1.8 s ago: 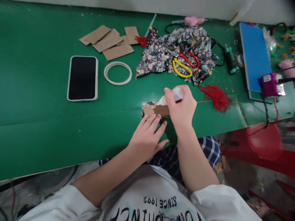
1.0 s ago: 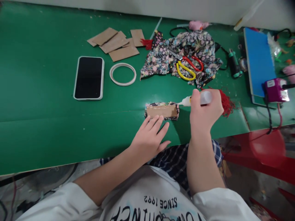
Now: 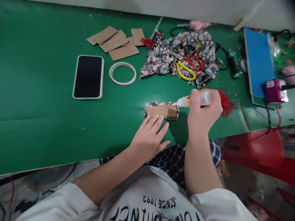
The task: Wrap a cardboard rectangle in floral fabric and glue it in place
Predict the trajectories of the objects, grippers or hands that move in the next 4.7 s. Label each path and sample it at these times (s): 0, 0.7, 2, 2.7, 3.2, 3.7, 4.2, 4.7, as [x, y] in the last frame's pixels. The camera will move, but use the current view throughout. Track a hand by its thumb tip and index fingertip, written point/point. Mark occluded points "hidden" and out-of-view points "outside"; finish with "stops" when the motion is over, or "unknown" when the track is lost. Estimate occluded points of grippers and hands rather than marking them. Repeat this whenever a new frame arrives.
white glue bottle with yellow label: [195, 100] [175, 102] [209, 101] [190, 101] [191, 107] [192, 107] [191, 110] [191, 110]
right hand: [196, 89]/[196, 96] [174, 93]/[178, 98] [236, 89]/[209, 98] [180, 97]/[188, 101] [180, 102]/[187, 104] [185, 104]/[190, 105] [181, 106]/[187, 107] [180, 107]/[187, 107]

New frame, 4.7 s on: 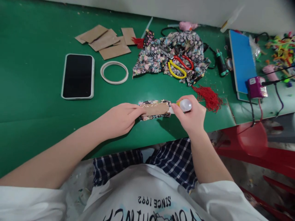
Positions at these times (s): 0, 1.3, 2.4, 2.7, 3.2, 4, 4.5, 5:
white glue bottle with yellow label: [182, 106] [175, 108] [175, 107] [186, 105] [186, 106] [155, 106] [154, 109] [152, 107]
cardboard rectangle with floral fabric backing: [155, 110] [154, 110] [154, 109] [154, 110] [155, 110] [148, 112] [147, 114] [146, 114]
left hand: [135, 116]/[145, 113] [134, 116]/[144, 110] [135, 116]/[144, 112] [135, 115]/[144, 112] [135, 117]/[145, 113] [131, 114]/[143, 108] [132, 113]/[142, 108] [130, 113]/[141, 105]
right hand: [171, 104]/[178, 103] [167, 102]/[172, 105] [169, 100]/[174, 104] [181, 98]/[185, 103] [181, 99]/[185, 104] [144, 103]/[153, 104] [142, 108]/[151, 107] [140, 105]/[150, 105]

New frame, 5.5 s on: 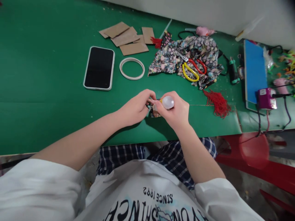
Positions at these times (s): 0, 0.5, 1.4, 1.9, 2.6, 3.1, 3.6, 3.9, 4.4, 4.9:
white glue bottle with yellow label: [165, 103] [166, 100] [163, 100] [167, 100] [188, 93] [212, 98] [199, 95] [194, 97] [194, 98] [202, 84]
cardboard rectangle with floral fabric backing: [158, 110] [160, 110] [160, 110] [161, 110] [166, 108] stops
left hand: [144, 105]/[155, 99] [171, 132]/[169, 121] [174, 130]/[169, 116] [173, 130]/[170, 114] [173, 130]/[169, 116] [163, 108]/[162, 104] [147, 89]/[149, 83] [150, 92]/[151, 89] [150, 93]/[151, 88] [154, 96]/[154, 93]
right hand: [154, 101]/[163, 102] [156, 99]/[163, 99] [152, 97]/[161, 97] [156, 98]/[164, 98] [183, 87]/[186, 91] [226, 93]/[210, 95] [196, 101]/[198, 94] [187, 104]/[192, 95] [186, 105]/[192, 96] [192, 91]/[202, 82]

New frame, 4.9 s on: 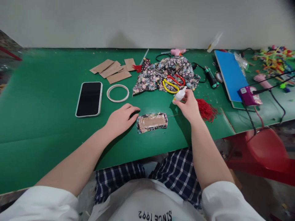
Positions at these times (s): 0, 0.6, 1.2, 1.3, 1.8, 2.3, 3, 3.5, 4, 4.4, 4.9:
left hand: [138, 114]/[140, 111] [135, 113]/[138, 111] [161, 140]/[160, 129] [168, 148]/[163, 130] [169, 146]/[163, 128] [168, 147]/[163, 129] [167, 145]/[162, 129] stops
right hand: [174, 102]/[180, 94] [179, 107]/[184, 98] [157, 109]/[153, 110] [154, 109]/[151, 111] [151, 111]/[149, 114] [150, 112]/[150, 115] [151, 113]/[151, 116] [152, 114]/[152, 117] [152, 112]/[149, 114] [152, 114]/[152, 116] [152, 115]/[152, 118]

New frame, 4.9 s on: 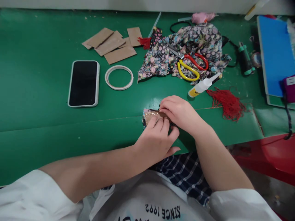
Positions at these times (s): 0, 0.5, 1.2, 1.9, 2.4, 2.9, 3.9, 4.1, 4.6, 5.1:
right hand: [162, 109]/[161, 112] [162, 108]/[159, 109] [162, 110]/[161, 113] [161, 112]/[161, 114] [164, 115]/[159, 115] [165, 120]/[161, 116] [171, 117]/[163, 118] [183, 107]/[170, 106] [178, 111]/[171, 110] [179, 109]/[172, 108]

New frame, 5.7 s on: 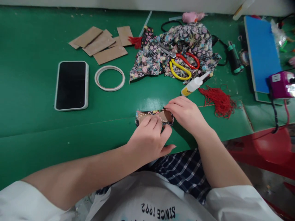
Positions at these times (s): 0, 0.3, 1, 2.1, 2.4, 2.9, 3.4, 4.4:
left hand: [174, 144]/[165, 127] [173, 143]/[166, 127] [174, 143]/[165, 128] [173, 143]/[165, 128] [173, 143]/[166, 127] [172, 143]/[166, 127] [173, 142]/[166, 127] [139, 112]/[140, 111]
right hand: [169, 109]/[165, 109] [169, 111]/[166, 111] [169, 114]/[168, 112] [173, 113]/[162, 109] [171, 115]/[162, 112] [173, 116]/[163, 114] [171, 117]/[161, 115] [156, 123]/[153, 121]

